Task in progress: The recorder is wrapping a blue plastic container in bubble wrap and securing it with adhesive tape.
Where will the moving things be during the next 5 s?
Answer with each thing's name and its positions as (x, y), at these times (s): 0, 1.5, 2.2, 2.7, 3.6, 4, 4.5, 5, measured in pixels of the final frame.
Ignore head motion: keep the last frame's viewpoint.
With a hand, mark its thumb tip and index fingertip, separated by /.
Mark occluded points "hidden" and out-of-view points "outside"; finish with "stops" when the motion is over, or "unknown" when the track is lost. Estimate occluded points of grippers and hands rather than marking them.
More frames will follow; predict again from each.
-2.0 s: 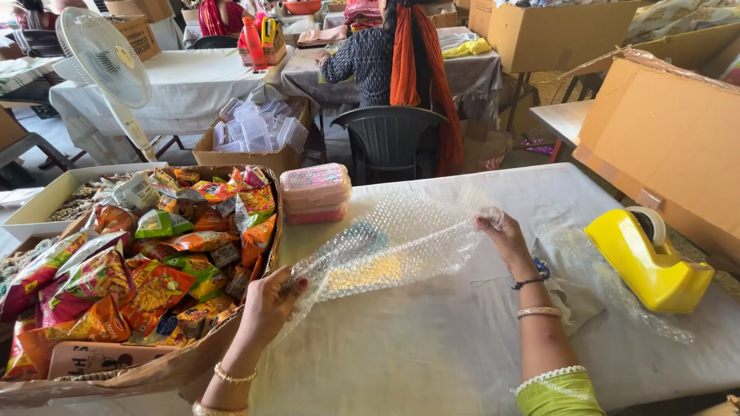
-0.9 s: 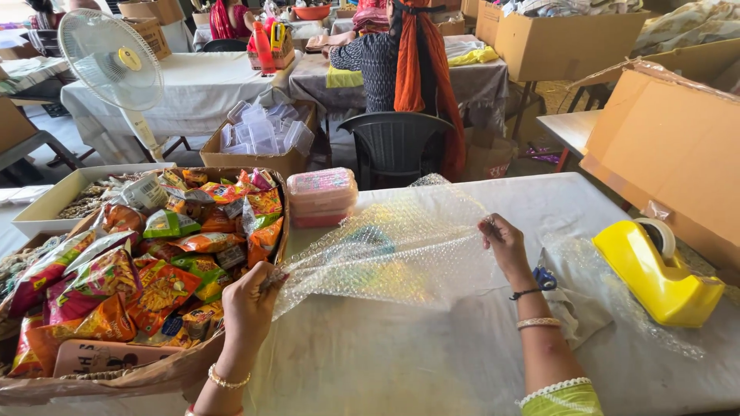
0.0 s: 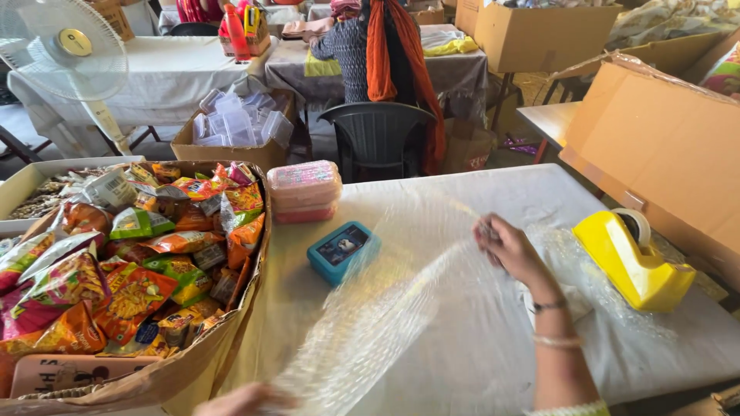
blue plastic container: (343, 252) (343, 252) (327, 229) (405, 211) (366, 266) (366, 266) (381, 260) (381, 249)
clear bubble wrap sheet: (376, 306) (431, 285) (407, 297) (394, 297) (370, 286) (375, 288) (382, 291) (382, 291)
left hand: (270, 410)/(279, 393) (412, 313)/(424, 283) (426, 308)/(408, 285) (357, 246)/(360, 250) (314, 254)/(326, 243) (322, 250)/(324, 241) (363, 304)/(372, 241) (361, 279)/(368, 241)
right hand: (478, 236)/(477, 237) (406, 195)/(401, 196) (324, 228)/(338, 200) (397, 209)/(410, 190) (413, 250)/(424, 230) (432, 229)/(428, 214) (407, 273)/(408, 249) (408, 257)/(419, 243)

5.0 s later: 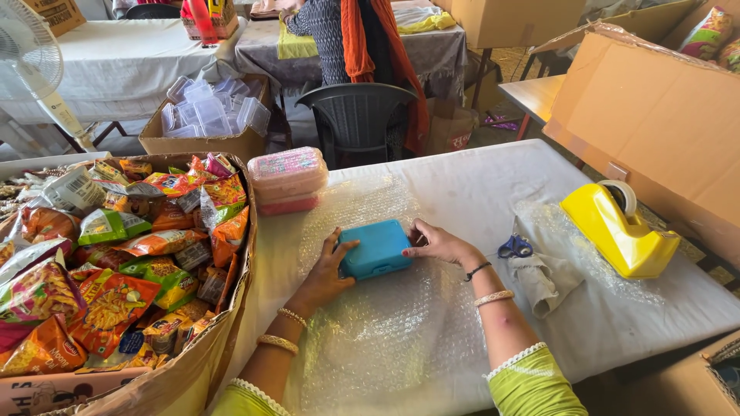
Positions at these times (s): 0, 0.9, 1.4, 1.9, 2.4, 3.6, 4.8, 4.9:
clear bubble wrap sheet: (379, 291) (374, 288) (388, 233) (388, 282) (381, 287) (379, 294) (373, 294) (376, 289)
left hand: (355, 281)/(359, 242) (324, 208)/(306, 207) (316, 220)/(322, 220) (316, 257)/(323, 261) (353, 285)/(363, 258) (354, 280)/(360, 275) (372, 273)/(381, 227) (368, 279)/(378, 233)
right hand: (402, 256)/(411, 240) (393, 253)/(398, 223) (388, 256)/(384, 230) (392, 349)/(371, 341) (379, 382)/(377, 382) (380, 264)/(383, 249) (404, 251)/(375, 241) (407, 253)/(377, 238)

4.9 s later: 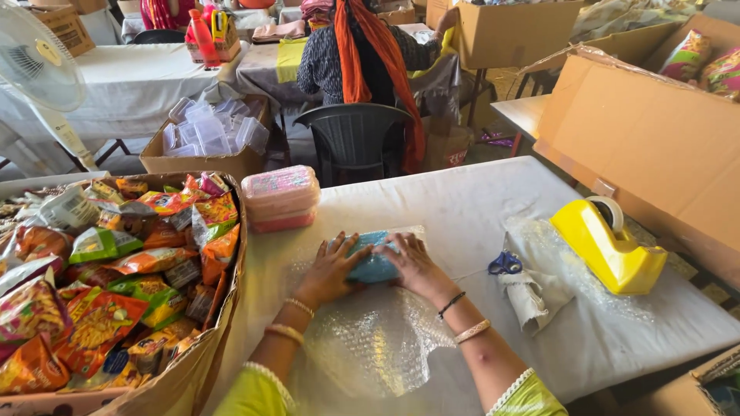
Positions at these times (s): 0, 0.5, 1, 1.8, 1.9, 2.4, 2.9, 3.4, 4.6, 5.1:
blue plastic container: (372, 257) (363, 253) (362, 254) (363, 254) (363, 255) (356, 250) stops
clear bubble wrap sheet: (372, 303) (374, 308) (382, 309) (367, 306) (366, 307) (368, 309) (379, 310) (376, 315) (365, 264) (361, 235)
left hand: (364, 292)/(374, 246) (361, 282)/(370, 249) (361, 280)/(375, 255) (360, 276)/(373, 254) (358, 274)/(373, 255) (353, 274)/(372, 253) (355, 278)/(374, 255) (359, 276)/(371, 263) (336, 251)/(350, 243) (350, 256)/(341, 228)
right hand: (403, 266)/(373, 251) (406, 258)/(402, 252) (455, 261)/(423, 254) (394, 376)/(377, 330) (391, 368)/(386, 330) (385, 316)/(395, 279) (420, 269)/(429, 255) (416, 283)/(420, 265) (359, 219)/(347, 216) (353, 203)/(361, 200)

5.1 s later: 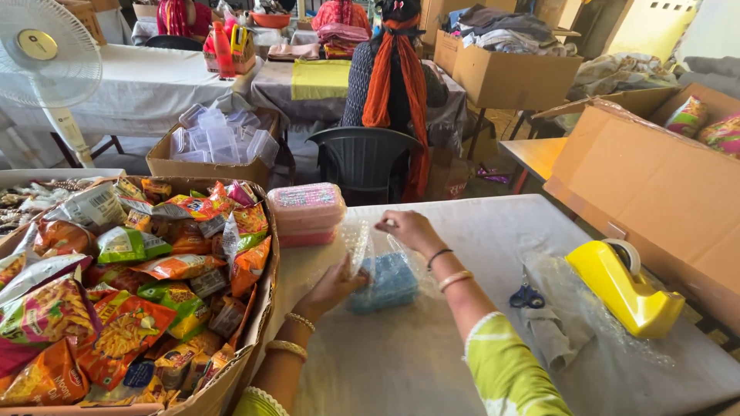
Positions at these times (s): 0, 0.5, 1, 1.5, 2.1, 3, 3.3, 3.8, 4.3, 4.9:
clear bubble wrap sheet: (379, 260) (386, 255) (386, 254) (393, 260) (377, 303) (376, 328) (366, 339) (366, 335) stops
blue-handled scissors: (526, 295) (526, 295) (526, 295) (526, 295) (526, 295) (497, 285) (498, 283) (503, 335) (470, 384) (464, 376)
grey-white cloth: (555, 335) (555, 335) (555, 335) (555, 335) (555, 335) (555, 335) (555, 335) (499, 305) (517, 327) (517, 327)
left hand: (370, 281)/(359, 251) (345, 263)/(364, 256) (340, 256)/(361, 250) (334, 250)/(356, 260) (310, 350)/(322, 346) outside/(382, 414) (389, 408)/(376, 406) outside/(372, 368) outside/(371, 365) outside/(381, 365)
right hand: (374, 227)/(380, 225) (441, 272)/(424, 253) (434, 246)/(429, 263) (430, 272)/(424, 271) (448, 331)/(440, 311) (491, 277)/(501, 275) (502, 300)/(501, 270) (504, 344)/(486, 320) (481, 396)/(474, 399) (479, 392)/(472, 398)

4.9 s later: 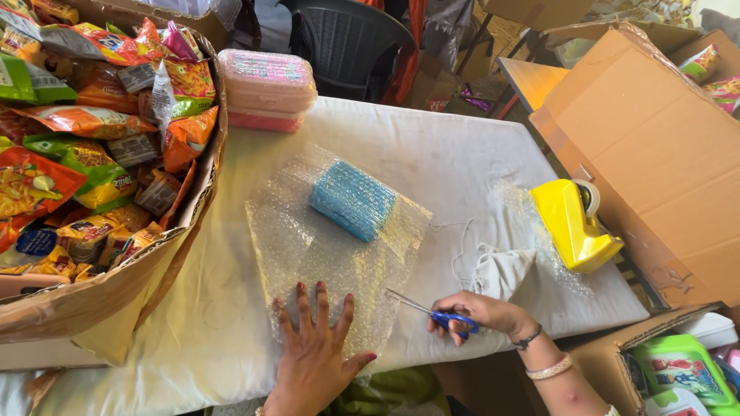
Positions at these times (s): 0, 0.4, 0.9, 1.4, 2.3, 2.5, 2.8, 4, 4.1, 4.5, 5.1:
clear bubble wrap sheet: (335, 252) (338, 251) (345, 240) (345, 240) (343, 240) (343, 239) (344, 241) (353, 245) (347, 248) (335, 250) (332, 247)
blue-handled scissors: (437, 314) (422, 306) (412, 298) (407, 295) (389, 289) (388, 288) (378, 287) (366, 283) (364, 285) (357, 280) (347, 276)
left hand: (375, 353)/(349, 289) (375, 357)/(349, 290) (375, 358)/(349, 291) (377, 358)/(349, 291) (380, 356)/(350, 289) (381, 356)/(350, 290) (382, 357)/(352, 291) (342, 332)/(325, 289) (346, 335)/(298, 274) stops
right hand: (447, 330)/(434, 332) (429, 323)/(417, 319) (418, 313)/(414, 316) (419, 308)/(407, 313) (395, 305)/(392, 306) (393, 302)/(396, 305) (388, 301)/(391, 301) (375, 297)/(383, 291) (372, 301)/(382, 295) (364, 293)/(372, 289) (351, 290)/(367, 283)

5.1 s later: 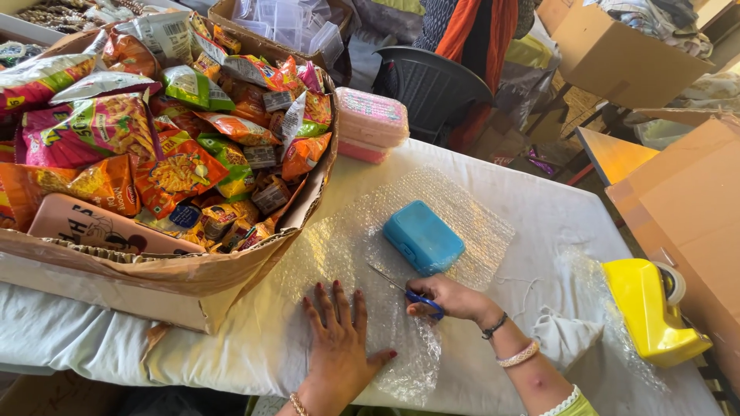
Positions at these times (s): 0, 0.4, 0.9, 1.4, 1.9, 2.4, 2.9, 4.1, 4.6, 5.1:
clear bubble wrap sheet: (399, 268) (398, 262) (397, 254) (401, 245) (409, 226) (433, 224) (433, 224) (433, 224) (433, 224) (494, 240)
blue-handled scissors: (412, 297) (403, 286) (395, 276) (384, 264) (371, 255) (362, 245) (361, 234) (588, 241) (582, 296) (616, 313)
grey-white cloth: (568, 340) (568, 340) (568, 340) (568, 340) (568, 340) (568, 340) (568, 340) (455, 272) (559, 318) (559, 318)
bubble wrap offcut: hidden hidden hidden hidden hidden (358, 311) (366, 305) (538, 257) (660, 303) (660, 303)
left hand: (393, 352)/(356, 288) (395, 352)/(357, 286) (394, 352)/(358, 287) (395, 351)/(358, 289) (396, 353)/(359, 288) (398, 352)/(359, 290) (397, 353)/(364, 292) (524, 302)/(520, 270) (551, 359)/(551, 335) (389, 255)/(395, 210)
right hand: (408, 313)/(420, 311) (399, 301)/(412, 302) (387, 289)/(402, 295) (373, 278)/(388, 283) (362, 271)/(377, 271) (352, 259)/(370, 260) (349, 250)/(366, 249) (549, 244)/(584, 247) (589, 290)/(581, 292) (438, 332)/(441, 283)

